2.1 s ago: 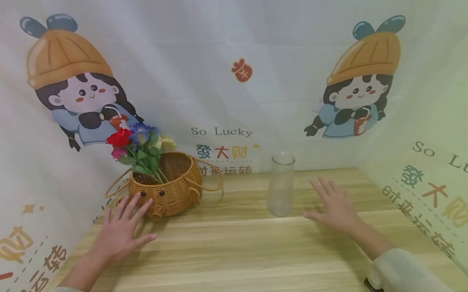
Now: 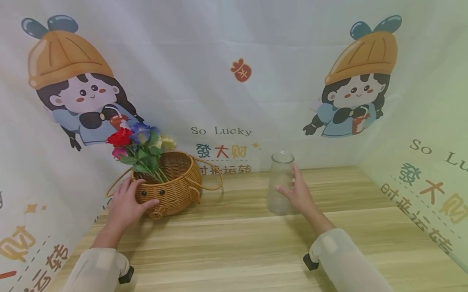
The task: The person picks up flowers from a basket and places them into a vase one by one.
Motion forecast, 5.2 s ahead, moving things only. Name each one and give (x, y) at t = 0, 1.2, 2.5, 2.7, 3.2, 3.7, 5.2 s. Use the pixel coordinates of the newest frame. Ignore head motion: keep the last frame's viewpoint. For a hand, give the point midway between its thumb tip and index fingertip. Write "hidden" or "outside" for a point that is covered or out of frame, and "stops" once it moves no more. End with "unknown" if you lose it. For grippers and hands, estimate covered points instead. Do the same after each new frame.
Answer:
pig-shaped wicker basket: (167, 187) (182, 191) (204, 195) (206, 196) (210, 196) stops
light blue iris: (141, 133) (156, 135) (177, 136) (180, 137) (185, 137) stops
left hand: (153, 187) (165, 191) (186, 196) (188, 197) (192, 197) (194, 197) (187, 189)
right hand: (277, 172) (277, 173) (277, 173) (277, 174) (277, 174) (277, 174) (254, 169)

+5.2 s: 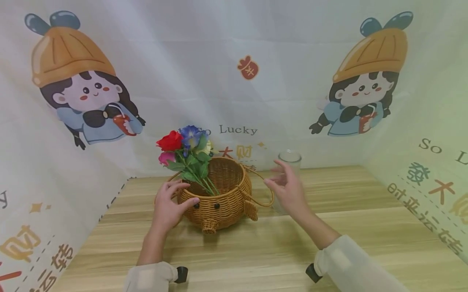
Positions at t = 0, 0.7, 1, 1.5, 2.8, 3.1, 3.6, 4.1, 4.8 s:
right hand: (261, 168) (225, 153) (216, 156) (208, 163) (200, 173) (203, 173) (202, 177) (204, 173) (205, 171)

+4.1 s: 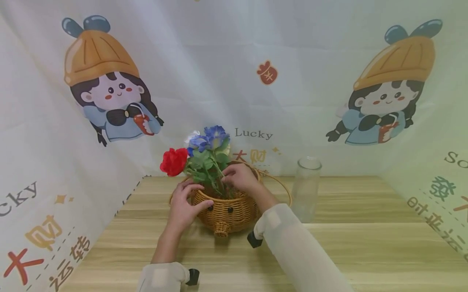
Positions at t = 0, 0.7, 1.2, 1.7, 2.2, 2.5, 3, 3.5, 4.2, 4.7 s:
dark blue rose: (192, 149) (190, 149) (191, 136) (210, 107) (245, 87) (258, 79) (279, 64) (294, 58) (302, 87) (300, 100)
right hand: (218, 175) (219, 172) (220, 167) (229, 153) (252, 140) (262, 133) (279, 122) (293, 117) (301, 135) (303, 143)

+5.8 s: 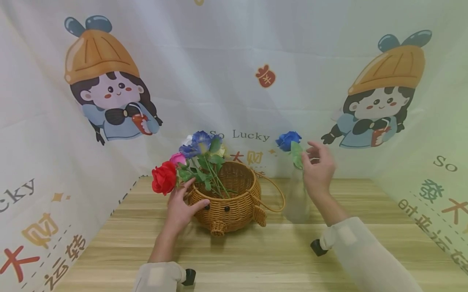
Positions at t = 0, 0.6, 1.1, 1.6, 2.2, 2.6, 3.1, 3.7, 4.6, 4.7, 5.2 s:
light blue iris: (198, 144) (198, 144) (198, 144) (198, 144) (198, 144) (198, 144) (199, 143) (210, 135) (225, 127) stops
right hand: (295, 147) (266, 152) (243, 153) (223, 152) (212, 161) (210, 166) (208, 172) (213, 162) (219, 158) stops

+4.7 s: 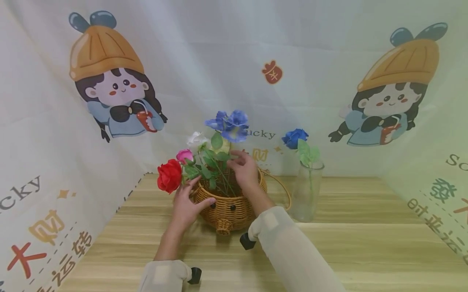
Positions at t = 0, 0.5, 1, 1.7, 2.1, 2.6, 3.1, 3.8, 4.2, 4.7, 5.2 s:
light blue iris: (230, 127) (234, 126) (249, 117) (281, 104) (306, 89) (335, 74) (354, 67) (343, 92) (331, 122) (313, 139) (313, 139)
right hand: (224, 156) (225, 157) (235, 149) (259, 139) (278, 126) (302, 114) (318, 109) (318, 130) (315, 139) (312, 155) (298, 158)

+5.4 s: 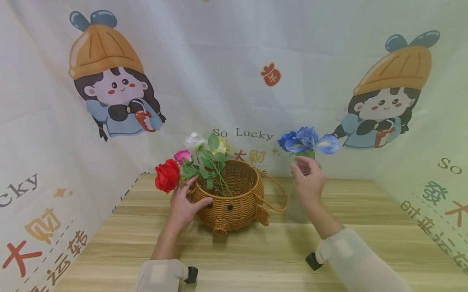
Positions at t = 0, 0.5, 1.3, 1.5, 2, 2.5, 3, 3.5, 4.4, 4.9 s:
white rose: (195, 142) (195, 142) (195, 142) (195, 142) (195, 142) (195, 142) (195, 141) (197, 135) (195, 127) (208, 117)
right hand: (285, 159) (257, 161) (228, 156) (223, 156) (219, 161) (214, 166) (214, 169) (215, 165) (219, 166) (224, 162)

